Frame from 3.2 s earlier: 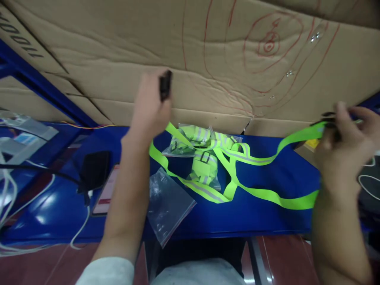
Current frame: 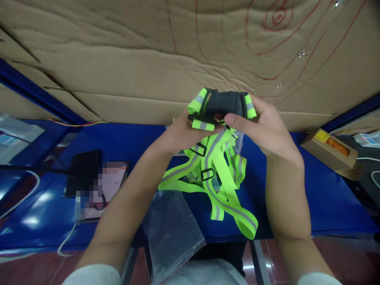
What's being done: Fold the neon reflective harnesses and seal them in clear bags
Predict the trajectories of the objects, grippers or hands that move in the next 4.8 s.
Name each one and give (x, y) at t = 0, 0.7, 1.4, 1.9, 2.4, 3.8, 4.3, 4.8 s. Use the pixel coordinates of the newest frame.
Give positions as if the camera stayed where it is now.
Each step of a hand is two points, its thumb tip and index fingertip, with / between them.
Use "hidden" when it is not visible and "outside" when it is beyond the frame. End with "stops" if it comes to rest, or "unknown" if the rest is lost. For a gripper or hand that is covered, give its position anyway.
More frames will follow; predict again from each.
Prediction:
neon reflective harness: (217, 152) (221, 146) (196, 128) (192, 127) (190, 125) (225, 135) (223, 138) (219, 142)
clear zip bag: (172, 234) (172, 234) (178, 229) (191, 233) (279, 166) (248, 158) stops
left hand: (226, 131)/(223, 118) (239, 132)/(243, 135) (196, 81)/(208, 86) (189, 69)/(204, 82) (187, 71)/(205, 77) (243, 127)/(246, 133) (237, 108)/(250, 126) (230, 92)/(244, 133)
right hand: (228, 115)/(223, 96) (242, 111)/(235, 90) (171, 263)/(158, 243) (201, 261)/(186, 252) (297, 172)/(303, 156) unknown

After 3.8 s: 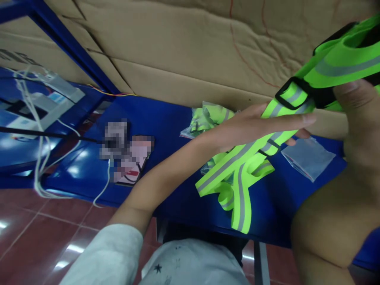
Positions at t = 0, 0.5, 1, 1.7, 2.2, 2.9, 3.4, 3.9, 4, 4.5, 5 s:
neon reflective harness: (279, 127) (273, 130) (274, 134) (256, 128) (267, 141) (279, 122) (258, 120) (258, 133) (258, 136) (276, 136) (300, 121)
left hand: (316, 121)/(314, 129) (323, 92)/(313, 122) (334, 63)/(311, 128) (313, 83)/(311, 89) (297, 124)/(298, 104) (318, 119)/(316, 123) (299, 89)/(294, 88) (285, 132)/(292, 85) (284, 135)/(287, 86) (290, 154)/(300, 141) (315, 109)/(315, 121)

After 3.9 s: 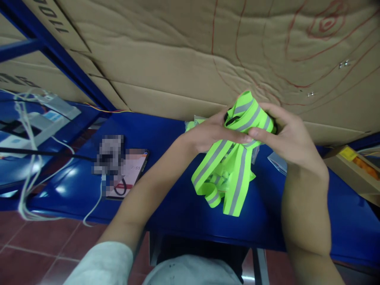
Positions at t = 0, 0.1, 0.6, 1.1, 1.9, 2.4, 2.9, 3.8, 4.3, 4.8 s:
neon reflective harness: (239, 142) (240, 145) (254, 145) (267, 132) (282, 132) (286, 134) (301, 128) (253, 141) (254, 145) (256, 151)
left hand: (256, 141)/(261, 105) (257, 144)/(259, 105) (265, 159)/(274, 148) (272, 125)/(280, 132) (235, 172)/(265, 141) (276, 167)/(281, 157) (268, 147)/(265, 144) (261, 102)/(270, 104) (261, 143)/(257, 133) (259, 123)/(264, 129)
right hand: (244, 135)/(246, 109) (245, 134)/(246, 115) (265, 132)/(267, 111) (271, 121)/(287, 87) (298, 126)/(294, 103) (287, 133)/(294, 111) (305, 129)/(318, 102) (262, 126)/(244, 107) (256, 131)/(246, 124) (256, 132)/(253, 132)

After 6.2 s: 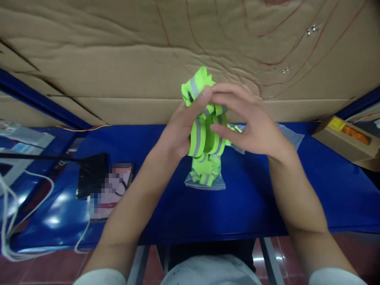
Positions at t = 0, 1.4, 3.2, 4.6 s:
neon reflective harness: (205, 115) (227, 100) (233, 133) (262, 194)
clear zip bag: (290, 138) (290, 138) (290, 138) (238, 157)
left hand: (212, 86)/(226, 87) (226, 116)/(227, 115) (250, 151)/(242, 108) (219, 170)/(218, 176)
right hand: (212, 122)/(201, 106) (229, 94)/(232, 75) (241, 138)/(224, 114) (263, 201)/(253, 165)

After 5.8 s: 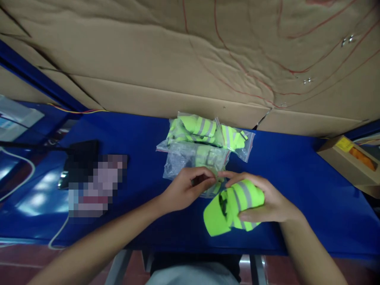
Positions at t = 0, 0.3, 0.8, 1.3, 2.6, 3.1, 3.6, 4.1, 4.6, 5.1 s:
neon reflective harness: (236, 206) (229, 202) (231, 200) (235, 220) (238, 183) (228, 183) (221, 188) (220, 189) (218, 197) (218, 196)
clear zip bag: (190, 165) (189, 167) (187, 170) (187, 176) (187, 185) (180, 180) (181, 181) (181, 183) (180, 186) (179, 189)
left hand: (216, 180)/(213, 185) (210, 175)/(206, 181) (208, 208)/(222, 161) (209, 201)/(232, 166) (224, 217)/(229, 171) (220, 200)/(220, 163) (219, 198)/(218, 165) (215, 187)/(219, 163) (219, 205)/(221, 164) (222, 202)/(227, 172)
right hand: (241, 220)/(228, 186) (228, 215)/(218, 186) (230, 210)/(219, 183) (245, 229)/(221, 196) (230, 180)/(230, 167) (230, 173)/(227, 164) (223, 190)/(220, 171) (219, 187)/(222, 167) (217, 198)/(212, 186) (220, 193)/(218, 188)

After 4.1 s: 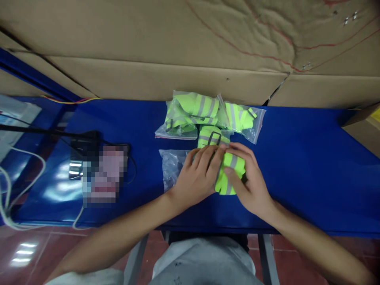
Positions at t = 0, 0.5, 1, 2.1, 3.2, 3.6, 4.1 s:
neon reflective harness: (226, 174) (223, 183) (223, 182) (221, 181) (215, 190) (211, 180) (208, 176)
clear zip bag: (183, 170) (182, 173) (181, 177) (176, 180) (182, 177) (188, 167) (192, 169)
left hand: (220, 172)/(223, 146) (225, 190)/(225, 147) (228, 187)/(233, 156) (224, 186)/(230, 157) (224, 188)/(229, 162) (212, 176)/(230, 167) (221, 185)/(254, 184)
right hand: (224, 173)/(227, 151) (222, 183)/(216, 172) (225, 178)/(222, 174) (225, 177)/(222, 164) (217, 201)/(211, 193) (218, 200)/(221, 177) (220, 183)/(220, 171)

